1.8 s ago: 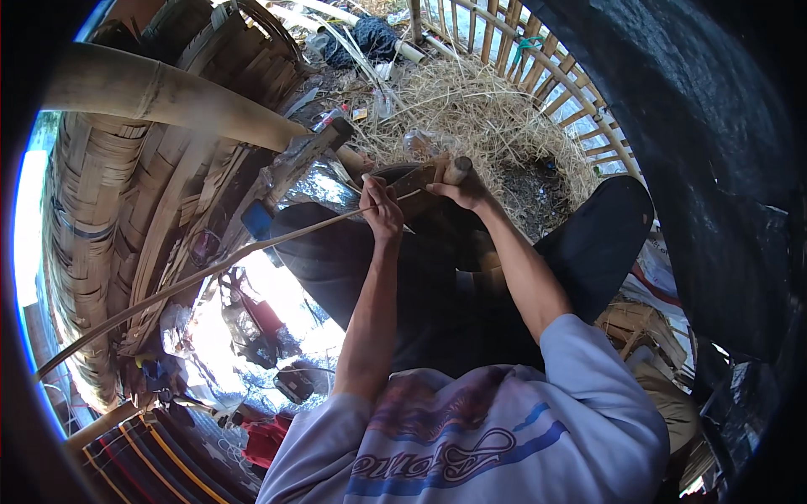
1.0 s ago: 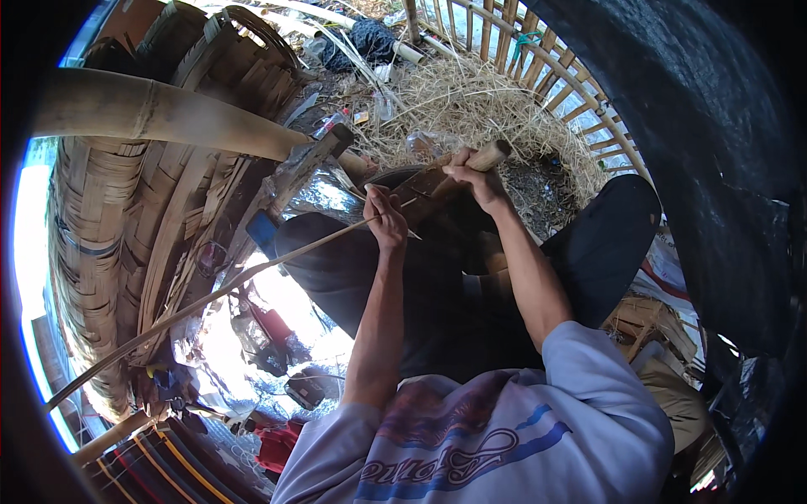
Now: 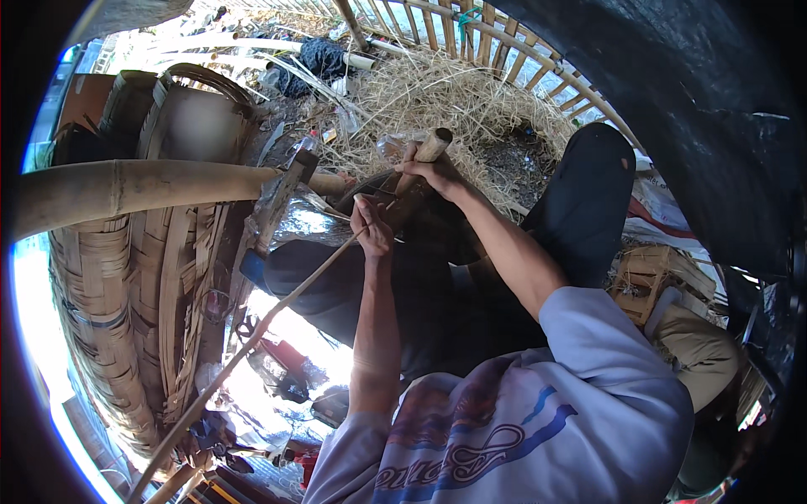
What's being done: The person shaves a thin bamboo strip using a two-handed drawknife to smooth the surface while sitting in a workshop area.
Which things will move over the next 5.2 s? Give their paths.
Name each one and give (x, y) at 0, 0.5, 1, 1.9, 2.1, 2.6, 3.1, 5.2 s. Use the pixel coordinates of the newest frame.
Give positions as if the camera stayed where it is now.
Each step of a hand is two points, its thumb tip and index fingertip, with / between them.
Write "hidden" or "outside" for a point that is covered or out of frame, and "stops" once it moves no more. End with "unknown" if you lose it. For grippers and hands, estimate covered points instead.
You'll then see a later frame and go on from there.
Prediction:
long thin bamboo strip: (275, 310) (249, 301) (240, 302) (229, 298) (247, 262) (338, 232) (336, 235) (143, 305)
tool with round wooden handle: (427, 151) (438, 151) (455, 163) (460, 169) (451, 167) (436, 163) (410, 178) (464, 143)
left hand: (354, 198)/(372, 208) (352, 197)/(373, 203) (344, 195)/(364, 205) (217, 262)/(216, 261) (198, 278)/(210, 271) (321, 217)/(300, 207) (328, 250)/(320, 248) unknown
right hand: (405, 169)/(413, 167) (403, 168)/(413, 167) (444, 153)/(444, 154) (449, 159)/(449, 165) (436, 157)/(438, 163) (415, 163)/(419, 161) (387, 180)/(398, 172) (443, 124)/(454, 133)

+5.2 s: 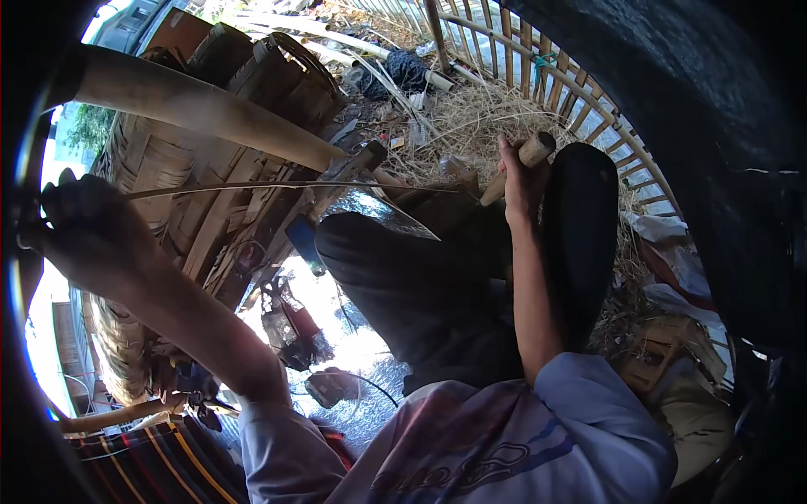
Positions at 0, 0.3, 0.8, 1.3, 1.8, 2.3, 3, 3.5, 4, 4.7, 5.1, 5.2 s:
long thin bamboo strip: (214, 188) (253, 258) (321, 294) (353, 322) (360, 323) (345, 325) (341, 331) (345, 332) (374, 339) (381, 334) stops
tool with round wooden handle: (520, 161) (509, 169) (504, 169) (501, 175) (485, 185) (477, 187) (492, 184) (484, 183) (492, 182) (480, 184) (487, 186) (474, 186)
left hand: (34, 225)/(58, 202) (308, 217)/(336, 228) (373, 218)/(394, 234) (418, 232)/(426, 240) (426, 236)/(430, 251) (416, 232)/(422, 247) (415, 231)/(417, 250) (421, 220)/(419, 227) (431, 228)/(428, 240) stops
right hand: (505, 141)/(513, 151) (491, 151)/(496, 162) (483, 155)/(489, 168) (484, 157)/(492, 166) (461, 175)/(467, 186) (454, 182)/(465, 188) (470, 176)/(476, 181) (462, 179)/(470, 183) (465, 174)/(472, 181) (458, 180)/(466, 185) stops

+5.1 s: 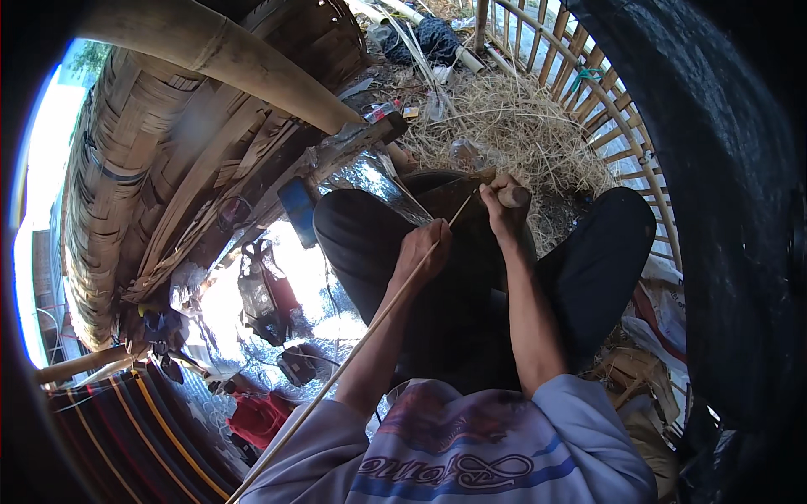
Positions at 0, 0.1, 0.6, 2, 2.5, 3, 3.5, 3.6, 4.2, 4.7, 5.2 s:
long thin bamboo strip: (371, 331) (366, 329) (364, 330) (328, 305) (322, 310) (337, 323) (377, 330) (385, 332) (394, 339) (391, 338) (398, 294)
left hand: (442, 227)/(437, 236) (441, 227)/(437, 235) (442, 224)/(437, 234) (432, 207)/(429, 232) (431, 209)/(428, 230) (439, 217)/(435, 226) (447, 229)/(440, 235) (449, 230)/(441, 236) (453, 235)/(444, 242) (451, 234)/(442, 241) (447, 215)/(441, 225)
right hand: (481, 185)/(486, 194) (477, 185)/(483, 193) (482, 188)/(488, 196) (484, 185)/(490, 193) (486, 181)/(490, 188) (479, 186)/(486, 193) (487, 180)/(491, 186) (492, 182)/(494, 189) (479, 183)/(486, 191) (471, 192)/(478, 198) (504, 178)/(506, 183)

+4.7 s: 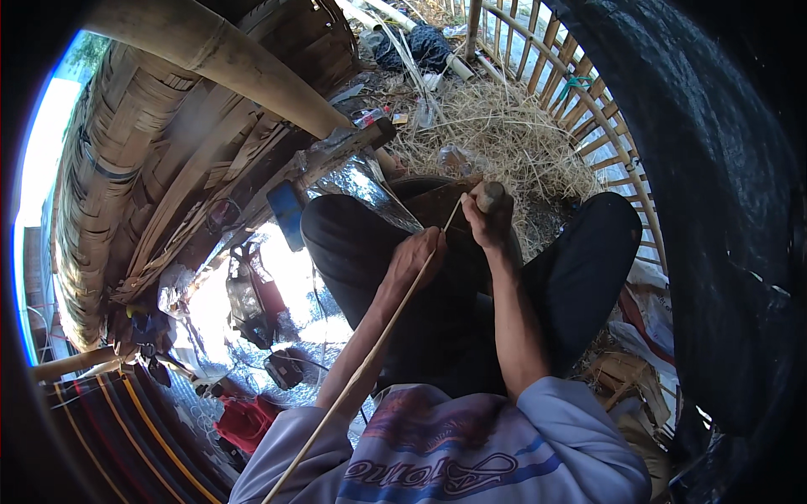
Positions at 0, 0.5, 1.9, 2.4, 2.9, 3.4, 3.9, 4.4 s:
long thin bamboo strip: (382, 338) (390, 294) (392, 256) (395, 253) stops
tool with round wooden handle: (488, 197) (513, 196) (505, 213) (504, 204) (529, 200) (503, 206) (520, 200) (507, 205)
left hand: (445, 237)/(436, 243) (442, 218)/(435, 227) (411, 204)/(419, 224) stops
right hand: (466, 196)/(473, 202) (499, 184)/(501, 188) (509, 196)/(508, 200) (503, 191)/(510, 191) (532, 185)/(537, 189) (494, 194)/(504, 192) (512, 185)/(525, 186) (499, 191)/(504, 193)

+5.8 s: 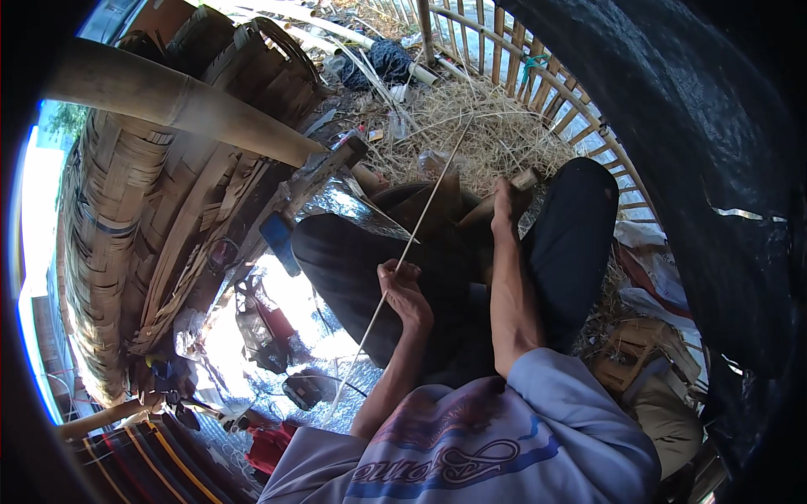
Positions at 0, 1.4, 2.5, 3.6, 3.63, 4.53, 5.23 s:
long thin bamboo strip: (401, 261) (317, 257) (331, 336) (310, 347) (311, 351) (332, 349) (338, 354)
tool with round wooden handle: (504, 194) (499, 192) (500, 182) (476, 192) (474, 192) (477, 183) (468, 192)
left hand: (370, 272)/(395, 266) (305, 262)/(335, 256) (401, 225)/(397, 237) (414, 234)/(408, 242) stops
right hand: (494, 181)/(497, 182) (493, 175)/(499, 178) (481, 163)/(489, 170) (446, 180)/(453, 187) (446, 179)/(453, 187) (453, 173)/(459, 179) (447, 183)/(452, 189)

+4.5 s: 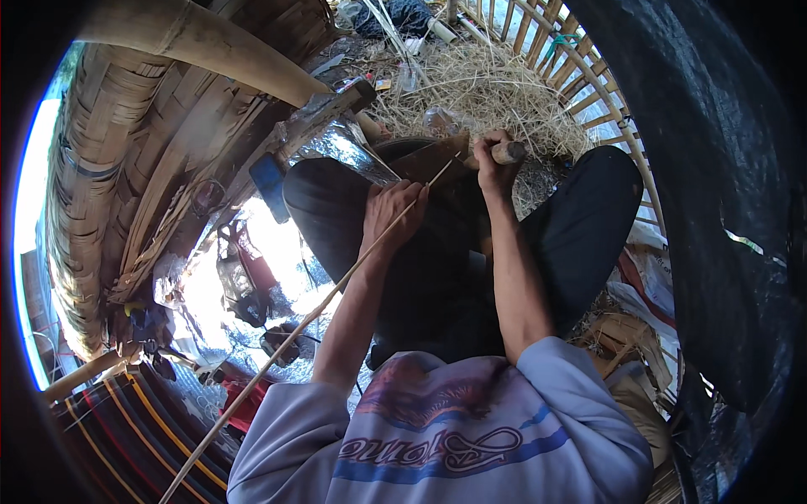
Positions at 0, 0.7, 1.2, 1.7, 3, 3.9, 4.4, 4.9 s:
long thin bamboo strip: (318, 310) (323, 315) (312, 314) (326, 306) (343, 296) (326, 306) (336, 312) (337, 311)

